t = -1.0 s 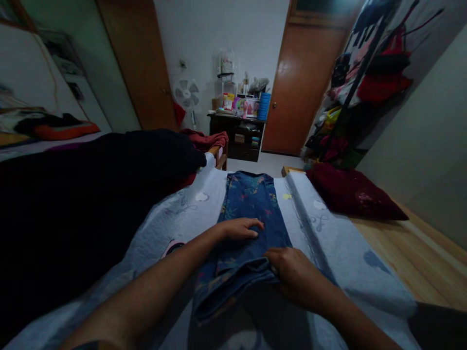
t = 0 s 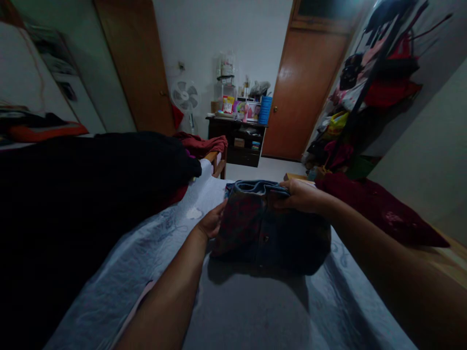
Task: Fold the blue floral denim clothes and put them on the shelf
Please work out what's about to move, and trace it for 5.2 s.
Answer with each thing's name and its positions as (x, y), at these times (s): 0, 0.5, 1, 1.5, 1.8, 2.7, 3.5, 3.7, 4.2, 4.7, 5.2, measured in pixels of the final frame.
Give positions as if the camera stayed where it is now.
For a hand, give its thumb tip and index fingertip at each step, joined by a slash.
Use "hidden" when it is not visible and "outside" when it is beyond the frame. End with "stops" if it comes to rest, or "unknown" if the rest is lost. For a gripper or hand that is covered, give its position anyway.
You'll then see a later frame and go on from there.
blue floral denim garment: (269, 231) (257, 218) (256, 208) (253, 207) (254, 208) (255, 206) (255, 209) (256, 208) (255, 207) (260, 208) (263, 253)
right hand: (276, 208)/(271, 206) (264, 193)/(260, 191) (256, 183)/(257, 181) (256, 183)/(257, 178) (262, 187)/(268, 178) (264, 198)/(266, 191) (276, 210)/(277, 211) (277, 208)/(275, 208) (275, 207)/(274, 201) (281, 210)/(279, 196) (294, 249)/(289, 227)

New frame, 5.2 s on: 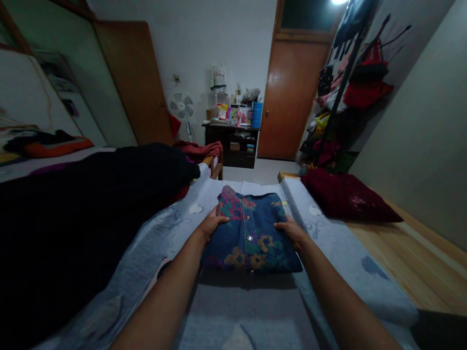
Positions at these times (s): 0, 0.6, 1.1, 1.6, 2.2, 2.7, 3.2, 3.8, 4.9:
blue floral denim garment: (250, 230) (251, 279) stops
left hand: (231, 218)/(230, 204) (224, 262)/(222, 239) (215, 284)/(208, 256) (240, 291)/(242, 263) (264, 303)/(258, 270) (259, 273)/(261, 256) (253, 233)/(251, 222) (254, 236)/(252, 222) (256, 223)/(256, 222)
right hand: (274, 227)/(272, 213) (285, 271)/(284, 254) (288, 280)/(291, 259) (280, 271)/(280, 252) (252, 240)/(253, 227) (252, 232)/(254, 222) (255, 232)/(257, 222) (268, 226)/(274, 218) (264, 228)/(260, 220)

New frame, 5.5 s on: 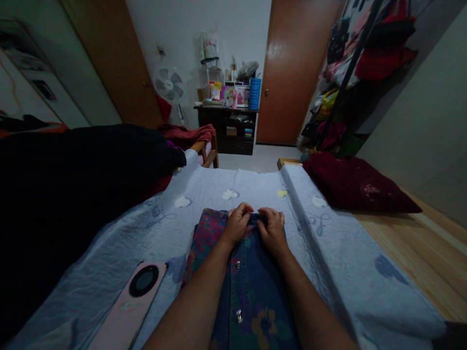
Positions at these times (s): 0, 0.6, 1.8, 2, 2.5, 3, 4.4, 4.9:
left hand: (249, 214)/(253, 213) (250, 215)/(256, 216) (256, 220)/(257, 218) (256, 220)/(256, 218) (257, 222)/(258, 221) (253, 222)/(256, 219) (255, 223)/(254, 219) (257, 221)/(261, 217)
right hand: (260, 221)/(257, 213) (269, 223)/(264, 220) (262, 220)/(259, 219) (261, 219)/(259, 219) (264, 221)/(260, 220) (265, 222)/(260, 220) (268, 225)/(260, 218) (269, 222)/(266, 216)

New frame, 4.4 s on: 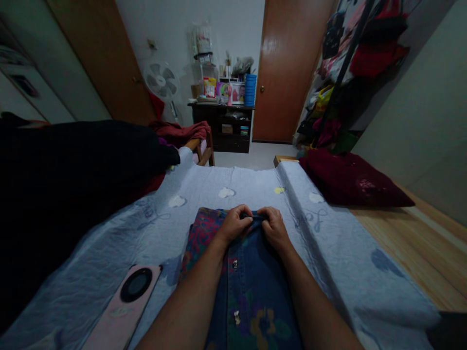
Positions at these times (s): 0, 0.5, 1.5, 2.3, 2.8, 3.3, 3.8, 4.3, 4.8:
left hand: (252, 220)/(251, 217) (254, 219)/(258, 215) (256, 217)/(258, 219) (258, 219)/(259, 222) (257, 219)/(258, 221) (257, 220)/(258, 221) (256, 220)/(257, 221) (257, 220)/(258, 221) (260, 220)/(262, 219)

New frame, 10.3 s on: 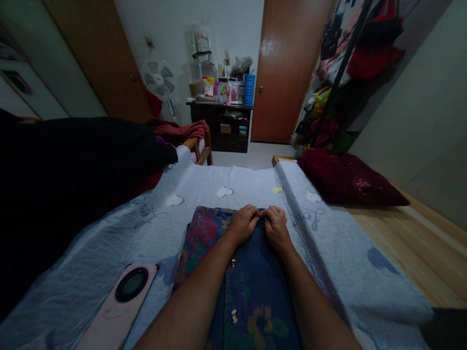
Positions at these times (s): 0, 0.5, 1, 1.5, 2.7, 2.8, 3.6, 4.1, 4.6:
left hand: (257, 218)/(259, 221) (257, 218)/(259, 221) (257, 218)/(259, 221) (254, 217)/(254, 218) (249, 216)/(249, 216) (249, 216)/(250, 217) (249, 217)/(250, 215) (251, 216)/(251, 219) (250, 217)/(249, 220)
right hand: (267, 219)/(258, 217) (264, 219)/(259, 218) (267, 221)/(259, 217) (266, 218)/(261, 217) (265, 217)/(259, 215) (265, 218)/(259, 213) (257, 219)/(252, 218) stops

